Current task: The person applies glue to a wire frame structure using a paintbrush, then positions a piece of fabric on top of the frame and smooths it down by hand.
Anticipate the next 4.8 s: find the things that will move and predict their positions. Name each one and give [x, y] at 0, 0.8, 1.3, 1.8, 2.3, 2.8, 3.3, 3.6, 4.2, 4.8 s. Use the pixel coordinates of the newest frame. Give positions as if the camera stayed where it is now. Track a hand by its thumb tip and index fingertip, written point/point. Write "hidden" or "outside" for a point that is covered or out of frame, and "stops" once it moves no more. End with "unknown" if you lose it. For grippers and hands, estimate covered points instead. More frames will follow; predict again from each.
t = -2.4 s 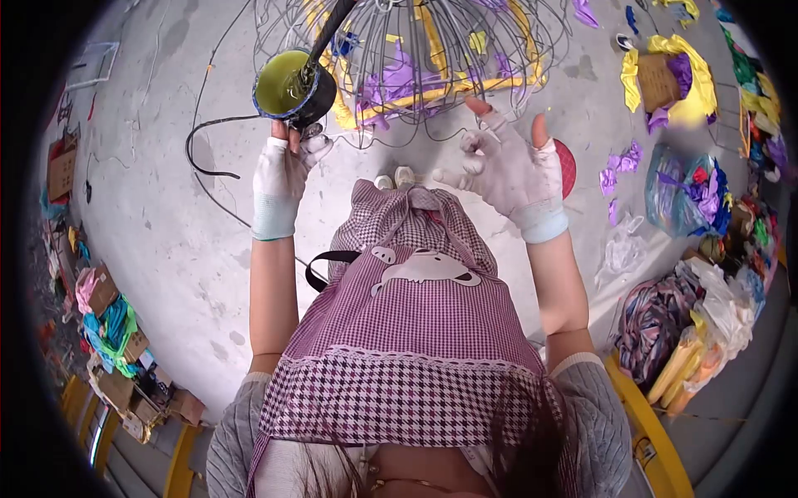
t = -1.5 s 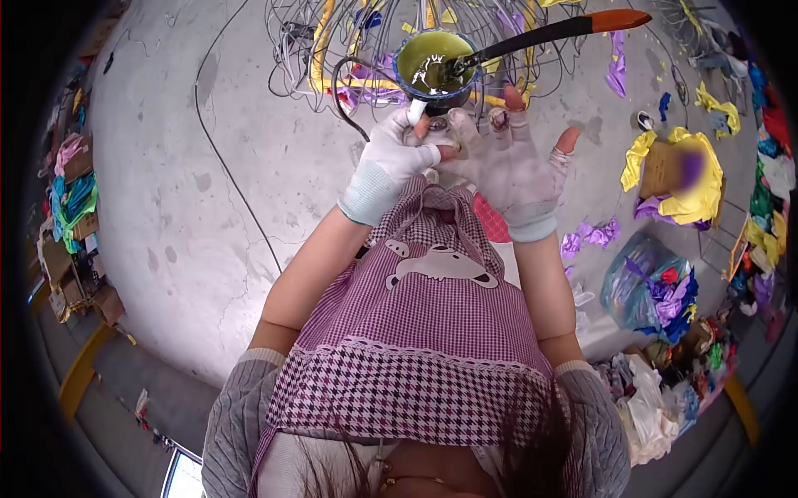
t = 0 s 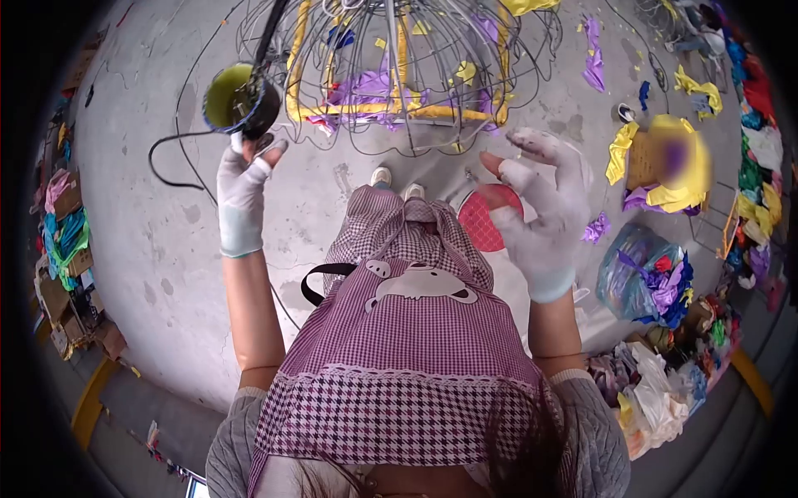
black glue cup with wire hook: [242, 101] [264, 95] [217, 129] [238, 114] [230, 105] [423, 102] [523, 55] [576, 41] [601, 14] outside
black and orange paintbrush: [268, 34] [286, 48] [224, 73] [262, 71] [256, 53] [525, 126] [600, 73] [640, 44] [672, 24] outside
left hand: [274, 160]/[255, 154] [278, 161]/[265, 157] [242, 178]/[233, 171] [249, 171]/[243, 162] [230, 144]/[238, 150] [385, 127]/[398, 138] [510, 82]/[517, 90] [581, 63]/[581, 67] [609, 36]/[607, 36] [628, 14]/[629, 16]
right hand: [487, 192]/[496, 165] [344, 168]/[334, 144] [493, 142]/[487, 126] [389, 152]/[378, 141] [568, 149]/[575, 116] [461, 114]/[467, 98] [569, 60]/[559, 62] [617, 36]/[609, 40] [660, 21]/[654, 14] outside

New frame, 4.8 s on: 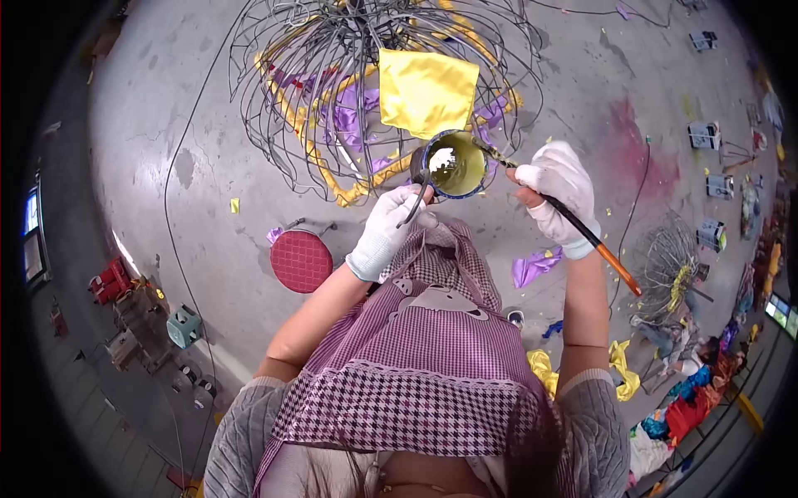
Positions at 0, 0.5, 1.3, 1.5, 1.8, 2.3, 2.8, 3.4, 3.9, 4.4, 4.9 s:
black glue cup with wire hook: [453, 164] [427, 84] [428, 6] [435, 17] [383, 55] [368, 87] [377, 72] stops
black and orange paintbrush: [561, 209] [533, 23] outside outside outside outside outside outside outside outside outside
left hand: [418, 192]/[431, 198] [426, 121]/[439, 126] [431, 37]/[443, 52] [430, 47]/[441, 60] [386, 83]/[399, 89] [371, 121]/[380, 116] [380, 100]/[390, 101] [377, 104]/[389, 106] stops
right hand: [513, 187]/[518, 170] [538, 14]/[516, 13] outside outside outside outside outside outside outside outside outside

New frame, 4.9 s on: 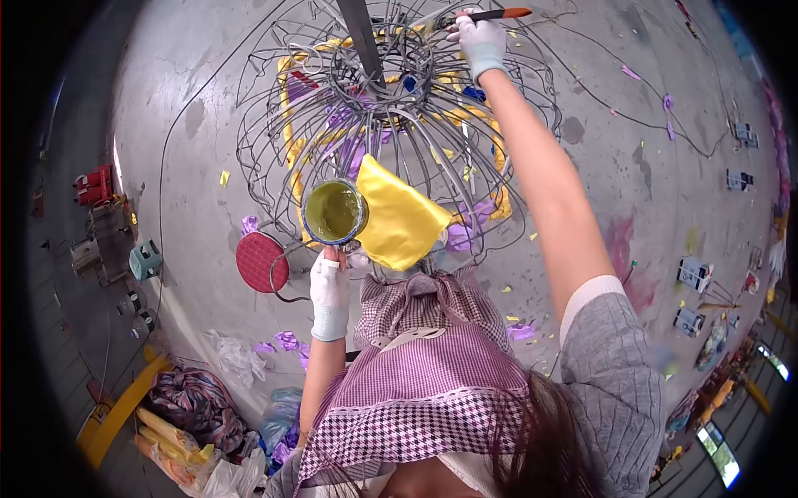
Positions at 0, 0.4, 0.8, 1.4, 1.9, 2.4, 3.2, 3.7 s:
black and orange paintbrush: [479, 16] [470, 21] [482, 24] [441, 30] [448, 24] [483, 6] outside hidden
right hand: [459, 17]/[452, 22] [457, 22]/[450, 31] [475, 14]/[462, 16] [450, 13]/[443, 21] outside/[447, 5] [475, 5]/[468, 13] outside unknown

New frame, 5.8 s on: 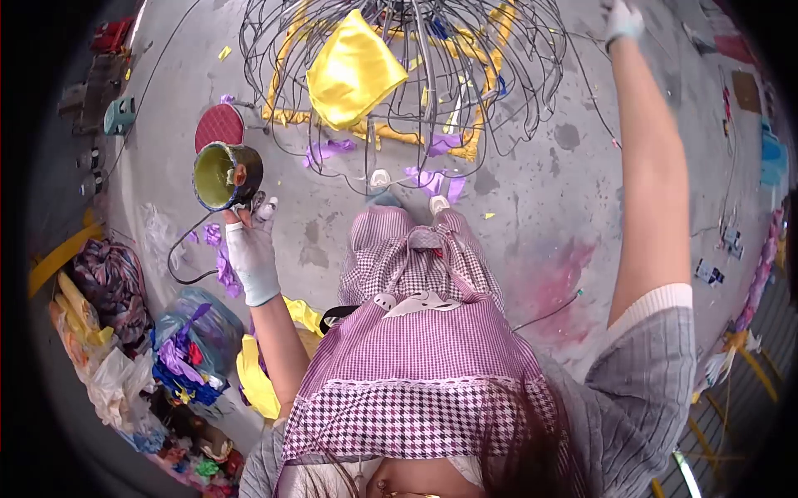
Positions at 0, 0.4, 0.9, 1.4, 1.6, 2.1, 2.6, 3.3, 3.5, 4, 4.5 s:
black glue cup with wire hook: [227, 176] [317, 221] [338, 254] [365, 279] [375, 294] [397, 308] [425, 310] [440, 318] [442, 318] [403, 315] [282, 291]
black and orange paintbrush: [236, 176] [288, 248] [335, 294] [369, 320] [379, 334] [415, 343] [450, 341] [466, 345] [467, 345] [430, 336] [304, 309]
wire frame on yellow-wrapped stand: [401, 62] [401, 62] [419, 104] [431, 105] [432, 105] [449, 94] [454, 95] [459, 107] [464, 113] [447, 101] [439, 93]
left hand: [229, 216]/[242, 213] [317, 253]/[338, 264] [343, 284]/[362, 288] [372, 306]/[389, 306] [385, 317]/[384, 304] [409, 330]/[422, 328] [440, 331]/[451, 327] [455, 337]/[461, 330] [459, 339]/[462, 329] [418, 336]/[420, 325] [303, 316]/[303, 301]
right hand: outside [519, 189]/[520, 184] [467, 156]/[466, 137] [467, 158]/[464, 140] [464, 157]/[461, 138] [468, 157]/[464, 140] [466, 159]/[467, 146] [488, 169]/[488, 157] [501, 176]/[498, 163] [500, 223]/[502, 201] [432, 207]/[431, 191]

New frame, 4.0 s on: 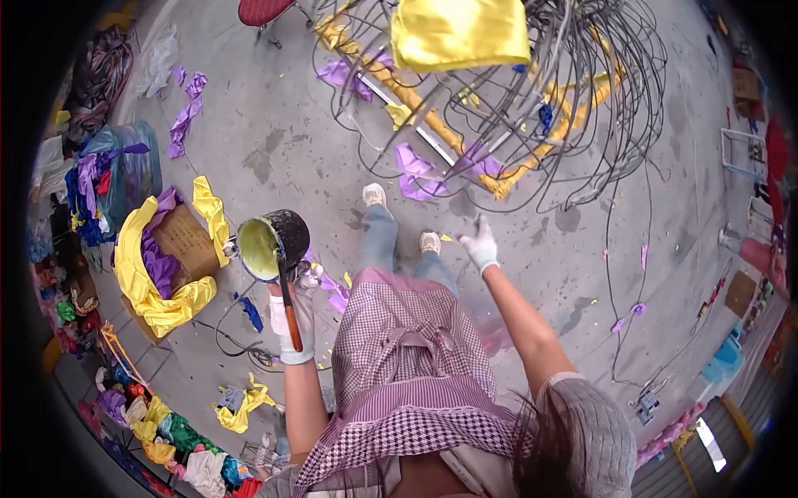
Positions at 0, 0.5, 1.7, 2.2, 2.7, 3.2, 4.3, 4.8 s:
black glue cup with wire hook: [272, 244] [164, 95] [176, 42] [151, 75] [133, 103] [206, 4] outside hidden
black and orange paintbrush: [287, 296] [165, 133] [180, 67] [158, 105] [149, 131] [231, 33] hidden hidden
wire frame on yellow-wrapped stand: [493, 77] [492, 66] [494, 59] [508, 39] [532, 16] [540, 5] [548, 3] [548, 3]
left hand: [271, 285]/[284, 274] [156, 140]/[171, 124] [158, 81]/[184, 62] [139, 116]/[165, 91] [129, 141]/[144, 117] [172, 47]/[194, 46] outside unknown
right hand: [459, 237]/[477, 216] [400, 146]/[412, 136] [402, 134]/[404, 133] [429, 109]/[429, 105] [484, 63]/[484, 62] [486, 80]/[500, 68] unknown

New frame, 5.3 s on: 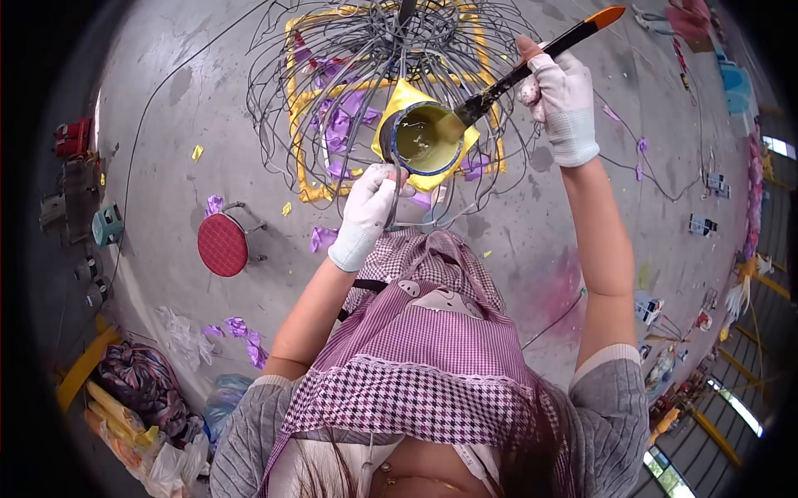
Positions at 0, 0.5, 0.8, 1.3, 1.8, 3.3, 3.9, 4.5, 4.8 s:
black glue cup with wire hook: [424, 138] [444, 123] [445, 134] [415, 119] [417, 121] [359, 128] [349, 138] [356, 129] [359, 129]
black and orange paintbrush: [530, 65] [564, 64] [528, 55] [518, 38] [524, 21] outside outside outside [459, 1]
left hand: [399, 175]/[402, 184] [441, 157]/[452, 164] [445, 161]/[456, 164] [412, 152]/[423, 157] [417, 153]/[427, 152] [360, 160]/[372, 160] [353, 171]/[362, 167] [359, 166]/[370, 165] [360, 160]/[374, 159]
right hand: [534, 43]/[524, 57] [566, 56]/[558, 54] [509, 44]/[507, 40] [500, 31]/[500, 30] [513, 13]/[510, 16] outside outside outside [443, 5]/[440, 5]

